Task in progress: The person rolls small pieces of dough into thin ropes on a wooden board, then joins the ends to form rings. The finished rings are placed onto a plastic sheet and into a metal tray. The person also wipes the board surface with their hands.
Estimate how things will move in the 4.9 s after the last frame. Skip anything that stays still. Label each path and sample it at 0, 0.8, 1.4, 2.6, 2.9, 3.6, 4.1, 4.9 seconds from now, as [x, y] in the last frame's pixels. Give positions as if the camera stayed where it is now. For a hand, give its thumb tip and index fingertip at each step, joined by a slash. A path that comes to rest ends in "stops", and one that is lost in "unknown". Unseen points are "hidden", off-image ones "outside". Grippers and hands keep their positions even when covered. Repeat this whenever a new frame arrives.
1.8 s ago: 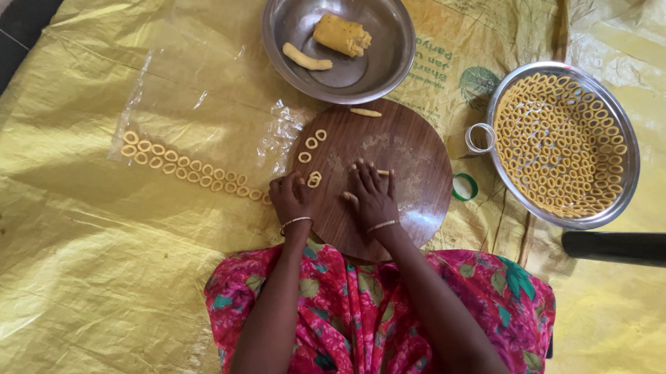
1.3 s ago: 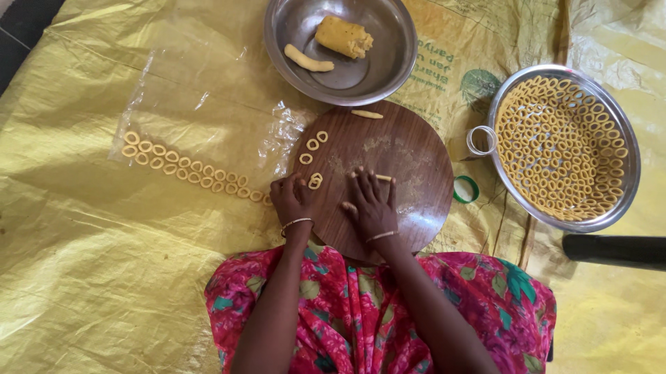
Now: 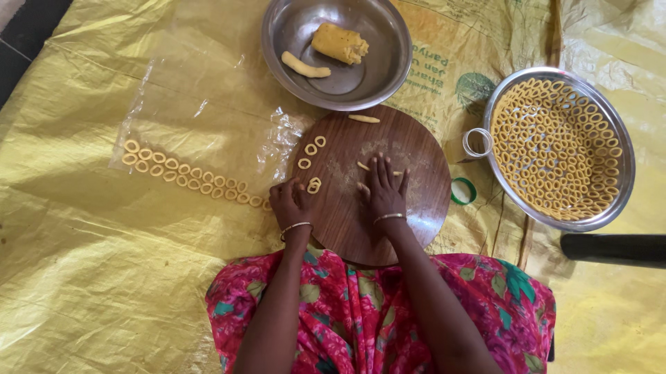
thin dough rope: [379, 170] [380, 176] [389, 174] [401, 176] [401, 181] [405, 191] stops
right hand: [361, 183]/[375, 158] [375, 201]/[391, 176] [388, 191]/[405, 167] [410, 191]/[425, 169] [413, 202]/[428, 180] [423, 211]/[432, 190] [397, 210]/[415, 186] [400, 215]/[412, 190]

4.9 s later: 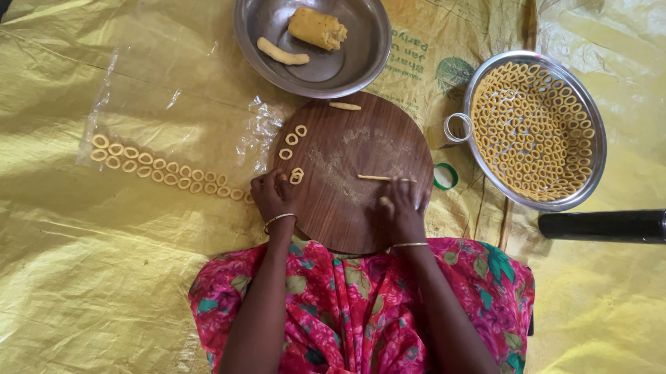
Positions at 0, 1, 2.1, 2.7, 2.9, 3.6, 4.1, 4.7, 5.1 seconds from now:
thin dough rope: [384, 178] [382, 163] [384, 166] [389, 173] [389, 174] [392, 169] [393, 177] [383, 167] [340, 170]
left hand: [285, 177]/[280, 170] [284, 176]/[278, 169] [283, 177]/[278, 170] [282, 177]/[277, 170] [283, 178]/[278, 171] [280, 178]/[275, 171] [279, 177]/[273, 169] [330, 190]/[334, 185] [339, 185]/[343, 186]
right hand: [384, 203]/[395, 177] [360, 173]/[377, 147] [374, 179]/[388, 154] [382, 193]/[398, 168] [388, 197]/[403, 172] [399, 184]/[416, 162] [415, 191]/[415, 172] [386, 158]/[393, 153] [366, 192]/[364, 190]

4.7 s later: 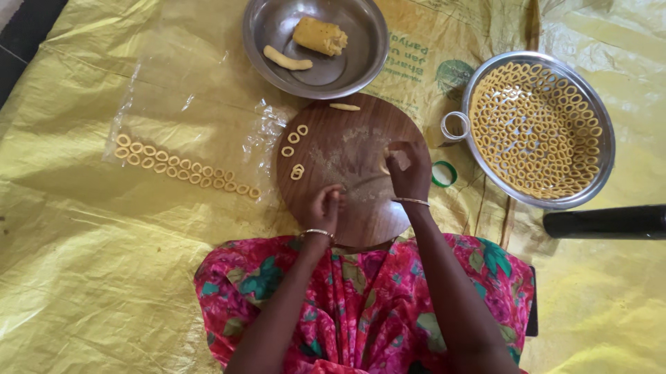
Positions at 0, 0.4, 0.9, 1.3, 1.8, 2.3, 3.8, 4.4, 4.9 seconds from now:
thin dough rope: [386, 166] [349, 171] [373, 172] [383, 168] [390, 173] [386, 177] [378, 192] [381, 185] [391, 173]
left hand: [337, 189]/[341, 185] [350, 185]/[353, 186] [362, 161]/[362, 160] [376, 162]/[378, 163] [383, 168]/[380, 166] [386, 180]/[379, 171] [367, 168]/[370, 168] [367, 168]/[366, 164] [361, 173]/[366, 177]
right hand: [388, 157]/[395, 152] [373, 191]/[371, 189] [386, 174]/[384, 169] [393, 170]/[394, 165] [395, 174]/[395, 165] [389, 176]/[385, 166] [388, 176]/[380, 175] [391, 173]/[381, 173] [392, 173]/[389, 166]

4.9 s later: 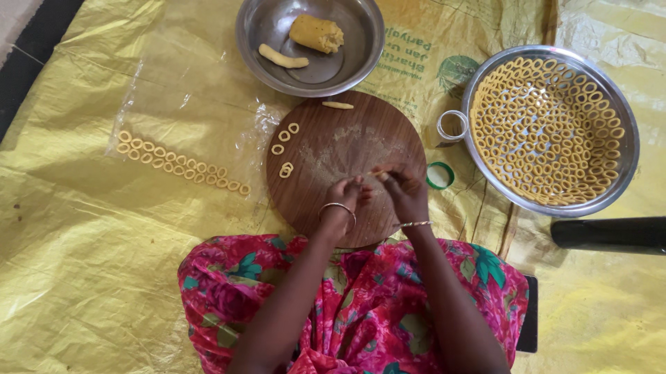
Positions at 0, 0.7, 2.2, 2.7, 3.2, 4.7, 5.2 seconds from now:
thin dough rope: [382, 177] [370, 179] [390, 179] [371, 184] [373, 186] hidden hidden
small dough loop: hidden hidden [359, 180] hidden hidden hidden [230, 159]
left hand: [358, 175]/[364, 180] [364, 170]/[365, 169] [359, 173]/[358, 168] [365, 176]/[367, 172] [368, 178]/[368, 179] [330, 168]/[329, 166] [216, 151]/[217, 144]
right hand: [382, 177]/[381, 170] [377, 182]/[380, 177] [385, 178]/[387, 170] [372, 186]/[376, 175] [378, 183]/[380, 176] [366, 185]/[369, 181] [281, 178]/[278, 172]

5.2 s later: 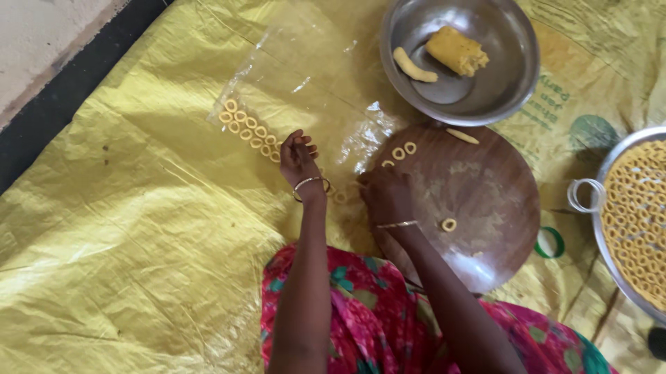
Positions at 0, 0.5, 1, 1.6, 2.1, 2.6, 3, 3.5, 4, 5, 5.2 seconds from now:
small dough loop: [310, 152] [296, 149] [301, 150] [307, 151] [313, 152] [320, 153] stops
left hand: [299, 139]/[302, 132] [280, 143]/[282, 136] [286, 143]/[289, 135] [292, 146]/[296, 139] [297, 146]/[302, 139] [306, 146]/[309, 140] [307, 143]/[312, 137] stops
right hand: [363, 190]/[362, 183] [344, 173]/[343, 169] [344, 176]/[342, 171] [370, 178]/[363, 169] [466, 223]/[467, 215] [365, 182]/[363, 179] [356, 183]/[355, 179] [361, 184]/[354, 177] [403, 165]/[393, 155] [366, 189]/[363, 185] [368, 187]/[364, 184]

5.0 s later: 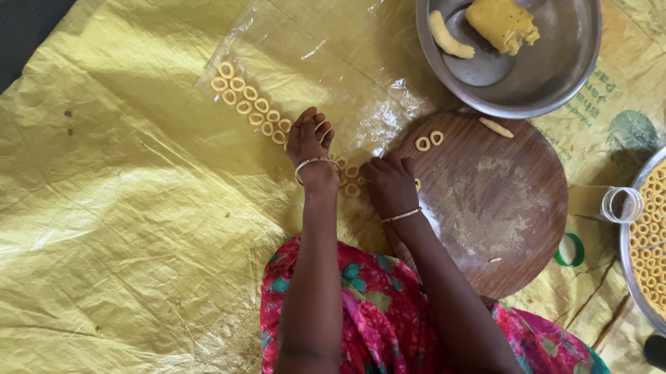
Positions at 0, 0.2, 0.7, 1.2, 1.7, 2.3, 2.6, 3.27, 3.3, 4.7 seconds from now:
small dough ring: [417, 184] [417, 184] [417, 184] [410, 181] [402, 175] [369, 168] stops
right hand: [369, 179]/[366, 175] [372, 178]/[367, 174] [365, 181]/[363, 175] [412, 180]/[411, 171] [414, 182]/[416, 172] [378, 165]/[376, 162] [381, 162]/[377, 158] [382, 164]/[374, 158] [382, 164]/[374, 158] [365, 150]/[362, 147]

